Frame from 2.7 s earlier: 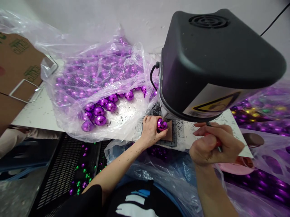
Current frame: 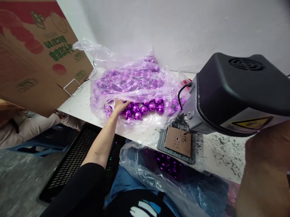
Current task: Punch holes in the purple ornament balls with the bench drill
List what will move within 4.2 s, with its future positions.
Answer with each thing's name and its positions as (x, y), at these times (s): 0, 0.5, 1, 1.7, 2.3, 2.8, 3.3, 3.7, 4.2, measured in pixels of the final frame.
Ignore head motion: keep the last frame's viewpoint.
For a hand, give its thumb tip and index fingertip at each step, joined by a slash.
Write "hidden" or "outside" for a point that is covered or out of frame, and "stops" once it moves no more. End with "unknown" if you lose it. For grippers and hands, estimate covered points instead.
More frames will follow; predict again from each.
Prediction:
purple ornament ball: hidden hidden (158, 118) (172, 136) (175, 133) (180, 136) stops
drill feed lever with red grip: hidden hidden hidden outside outside outside outside outside (257, 162)
left hand: (130, 100)/(126, 102) (141, 116)/(138, 109) (158, 123)/(161, 115) (169, 130)/(173, 125) (177, 138)/(175, 126) (178, 140)/(181, 131) (186, 141)/(183, 131) stops

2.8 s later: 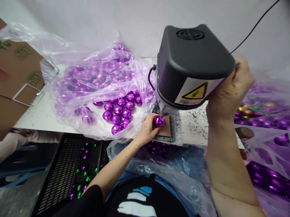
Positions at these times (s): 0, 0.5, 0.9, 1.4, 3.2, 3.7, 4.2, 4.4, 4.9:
purple ornament ball: (126, 124) (126, 124) (126, 124) (126, 124) (126, 124) (129, 124) (144, 127) (152, 123) (157, 120)
drill feed lever with red grip: (236, 70) (236, 68) (231, 107) (211, 127) hidden hidden (237, 75) stops
left hand: (159, 126)/(159, 116) (165, 125)/(161, 116) (165, 125)/(161, 117) (165, 125)/(161, 117) (134, 138)/(135, 130) (133, 125)/(128, 119) (143, 125)/(144, 119) (151, 121)/(152, 117) (160, 123)/(157, 113)
right hand: (237, 56)/(217, 76) (232, 58)/(216, 76) (215, 98)/(211, 100) (198, 120)/(195, 119) unknown

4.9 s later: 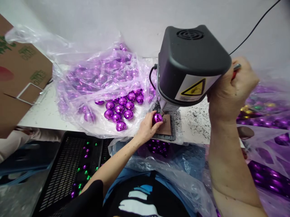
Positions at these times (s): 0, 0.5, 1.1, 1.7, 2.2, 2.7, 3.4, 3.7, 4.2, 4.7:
purple ornament ball: (121, 126) (121, 126) (121, 126) (121, 126) (121, 126) (121, 126) (121, 126) (120, 129) (125, 122) (154, 121)
drill feed lever with red grip: (235, 72) (235, 72) (215, 119) (206, 124) (194, 123) (238, 77) (236, 75) (236, 76) (235, 70) (232, 68)
left hand: (160, 121)/(157, 112) (165, 124)/(162, 115) (165, 124)/(161, 116) (165, 124)/(162, 115) (165, 124)/(161, 115) (166, 125)/(161, 115) (150, 153)/(154, 141) (127, 132)/(127, 128) (130, 126)/(126, 116) (158, 122)/(154, 113)
right hand: (233, 56)/(216, 76) (234, 59)/(216, 77) (202, 113)/(204, 109) (197, 117)/(193, 113) (191, 121)/(188, 118) (238, 63)/(213, 79) (232, 58)/(225, 83) (230, 57)/(223, 81) (231, 57)/(218, 78) (227, 54)/(214, 74)

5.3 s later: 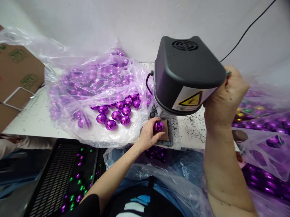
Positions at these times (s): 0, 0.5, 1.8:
drill feed lever with red grip: (226, 77) (228, 106) (188, 130)
right hand: (221, 65)/(208, 83) (220, 95)/(208, 100) (190, 129)/(188, 126)

